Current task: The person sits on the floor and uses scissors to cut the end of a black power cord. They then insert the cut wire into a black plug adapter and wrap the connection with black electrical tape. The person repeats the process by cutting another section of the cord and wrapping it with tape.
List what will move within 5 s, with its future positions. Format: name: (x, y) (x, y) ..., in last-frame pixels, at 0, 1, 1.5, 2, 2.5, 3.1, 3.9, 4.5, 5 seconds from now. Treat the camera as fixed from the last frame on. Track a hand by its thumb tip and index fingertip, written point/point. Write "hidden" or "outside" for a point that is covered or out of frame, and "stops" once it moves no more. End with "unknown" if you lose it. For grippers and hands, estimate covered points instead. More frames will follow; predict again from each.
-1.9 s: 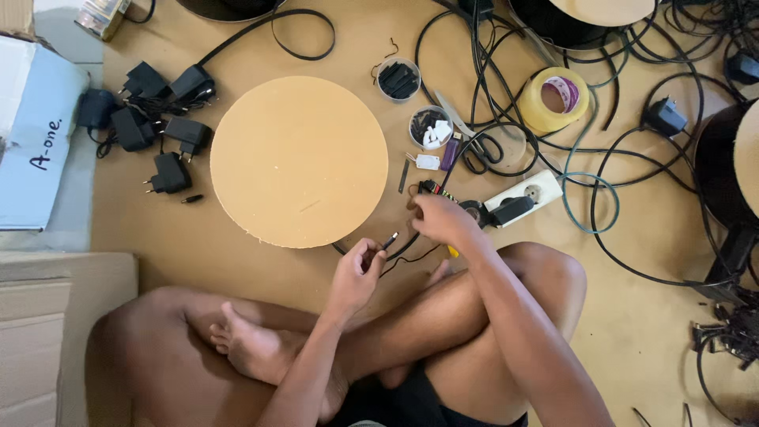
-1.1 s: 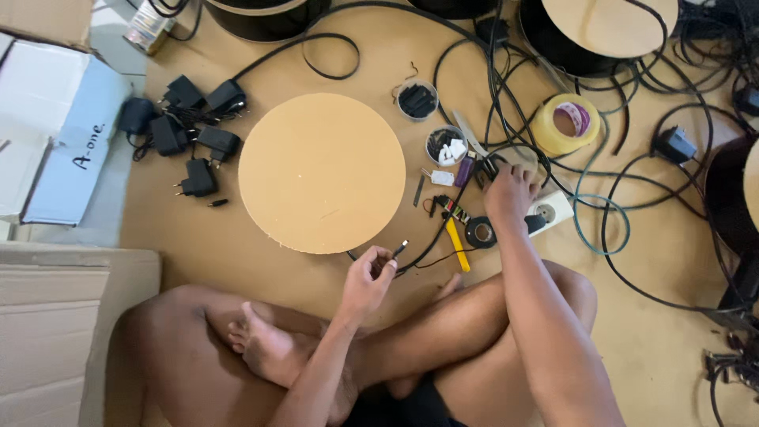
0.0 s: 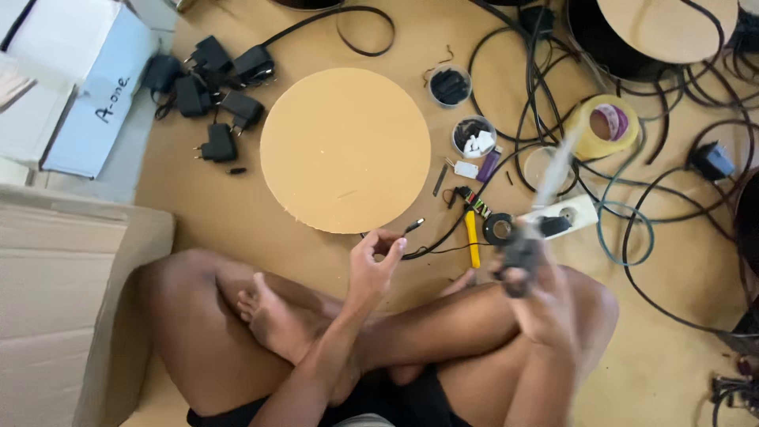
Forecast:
black-handled scissors: (536, 219) (459, 264) (457, 266) (455, 259) (457, 254) (525, 205) (536, 160) stops
thin black adapter cord: (400, 236) (439, 233) (435, 235) (432, 232) (434, 229) (403, 245) (425, 250) (421, 243) (416, 240)
left hand: (404, 244)/(403, 238) (444, 242)/(449, 233) (439, 244)/(446, 235) (442, 238)/(446, 230) (446, 231)/(448, 225) (401, 236)/(408, 233) (423, 240)/(428, 247) (414, 234)/(423, 238) (409, 232)/(418, 235)
right hand: (505, 273)/(516, 227) (452, 293)/(449, 249) (449, 294)/(442, 257) (447, 289)/(445, 257) (448, 282)/(450, 257) (486, 234)/(528, 205) (525, 180)/(533, 171) (515, 237)/(571, 219) (519, 226)/(576, 217)

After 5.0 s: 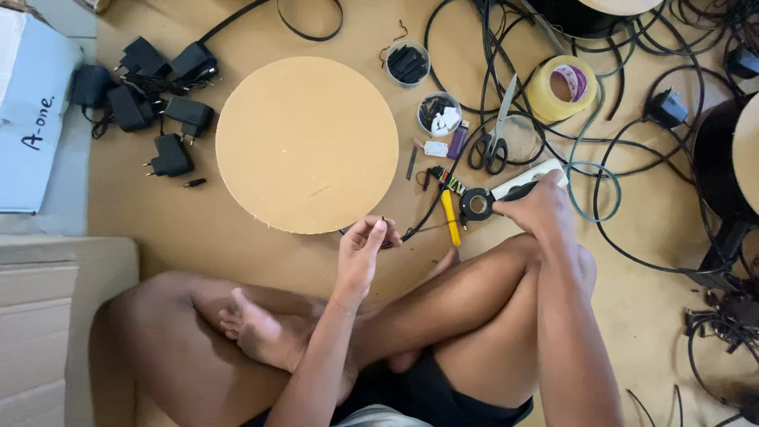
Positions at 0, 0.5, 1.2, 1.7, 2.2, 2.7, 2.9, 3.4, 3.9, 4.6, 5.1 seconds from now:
black plug adapter: (519, 192) (415, 233) (373, 247) stops
thin black adapter cord: (390, 230) (353, 240) (351, 245) (347, 247) (350, 248) (348, 248) (349, 249) (357, 255) (372, 255) (357, 243) (361, 248)
thin dark cutter blade: (412, 163) (412, 163) (412, 163) (401, 199) (395, 199) (392, 201) (395, 199) hidden hidden (406, 224) (400, 225)
left hand: (382, 223)/(391, 225) (351, 240)/(366, 228) (353, 245)/(356, 245) (352, 245)/(354, 245) (360, 250)/(361, 245) (359, 249)/(359, 244) (359, 249)/(359, 243) (369, 253)/(370, 250) (377, 254)/(375, 254) (364, 244)/(362, 247) (368, 247)/(367, 249)
right hand: (489, 201)/(542, 184) (401, 255)/(425, 219) (392, 207)/(399, 176) (409, 215)/(415, 214) (409, 215)/(411, 217) (408, 216)/(410, 218) (408, 213)/(413, 199) (411, 240)/(402, 246) (383, 245)/(380, 253) (407, 228)/(417, 189) (379, 241)/(384, 230)

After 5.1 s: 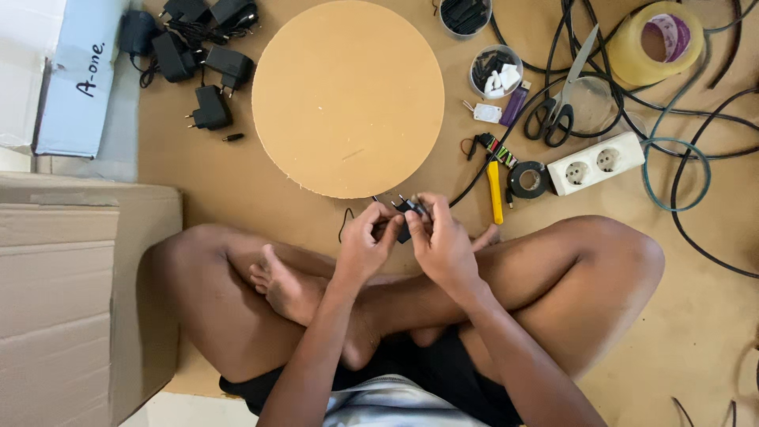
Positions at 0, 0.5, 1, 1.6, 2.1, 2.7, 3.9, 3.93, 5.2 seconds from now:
thin dark cutter blade: (436, 197) (429, 197) (402, 207) hidden hidden hidden hidden hidden (396, 209)
left hand: (400, 217)/(399, 219) (386, 208)/(389, 208) (383, 209)/(383, 208) (381, 211)/(384, 212) (380, 211)/(384, 212) (377, 209)/(384, 214) (371, 209)/(378, 217) (372, 209)/(379, 218) (382, 213)/(389, 228)
right hand: (412, 212)/(419, 200) (434, 207)/(421, 203) (402, 221)/(411, 223) (400, 226)/(406, 230) (399, 226)/(403, 229) (399, 224)/(404, 229) (394, 225)/(399, 229) (394, 224)/(399, 229) (401, 217)/(407, 225)

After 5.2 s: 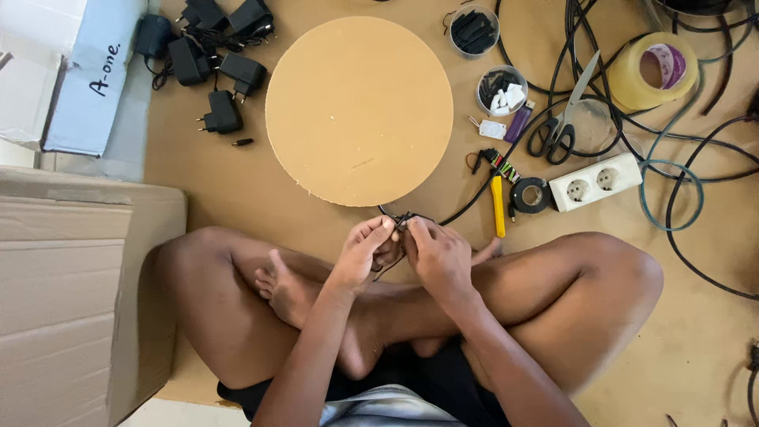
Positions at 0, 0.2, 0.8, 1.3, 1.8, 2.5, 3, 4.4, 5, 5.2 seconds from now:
thin dark cutter blade: (407, 218) (404, 218) (437, 196) stops
left hand: (391, 222)/(397, 237) (389, 223)/(396, 238) (384, 219)/(389, 234) (381, 214)/(390, 223) (392, 220)/(398, 228) (399, 225)/(400, 220) (402, 226)/(394, 222) (401, 224)/(401, 219) (397, 222)/(401, 223) (401, 226)/(409, 230)
right hand: (409, 227)/(415, 235) (407, 228)/(412, 228) (436, 206)/(444, 210) (440, 212)/(444, 192) (413, 231)/(390, 198) (401, 222)/(399, 202) (404, 224)/(399, 214) (413, 218)/(412, 216) (415, 217)/(409, 215) (422, 212)/(410, 204)

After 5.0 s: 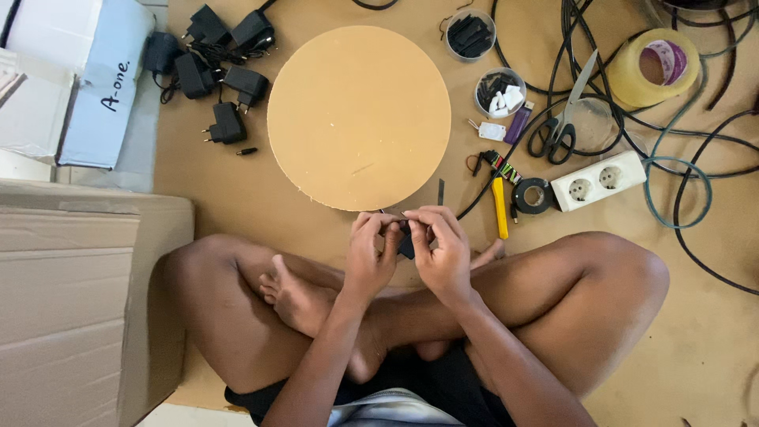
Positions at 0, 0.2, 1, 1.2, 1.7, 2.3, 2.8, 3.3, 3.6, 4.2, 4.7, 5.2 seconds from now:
right hand: (412, 219)/(407, 217) (420, 214)/(407, 206) (397, 223)/(397, 206) (396, 222)/(397, 212) (398, 224)/(403, 227) (420, 214)/(413, 210) (415, 222)/(406, 220) (412, 216)/(406, 211) (402, 225)/(397, 209) (401, 222)/(396, 219) (406, 223)/(402, 222) (415, 234)/(417, 235)

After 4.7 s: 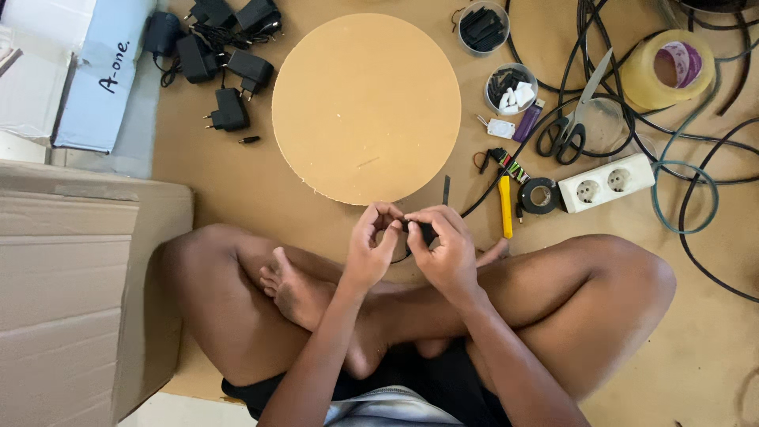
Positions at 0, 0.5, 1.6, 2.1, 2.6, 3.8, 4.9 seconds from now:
thin black adapter cord: (401, 222) (409, 225) (392, 215) (413, 224) (415, 229) (415, 243) (416, 247)
left hand: (398, 222)/(402, 215) (407, 225)/(416, 223) (384, 216)/(390, 211) (406, 230)/(409, 223) (411, 231)/(416, 229) (415, 242)/(417, 237) (414, 249)/(418, 246)
right hand: (412, 220)/(409, 219) (420, 231)/(423, 233) (454, 223)/(461, 213) (418, 226)/(417, 221) (418, 234)/(420, 231) (426, 240)/(428, 244) (425, 247)/(428, 248)

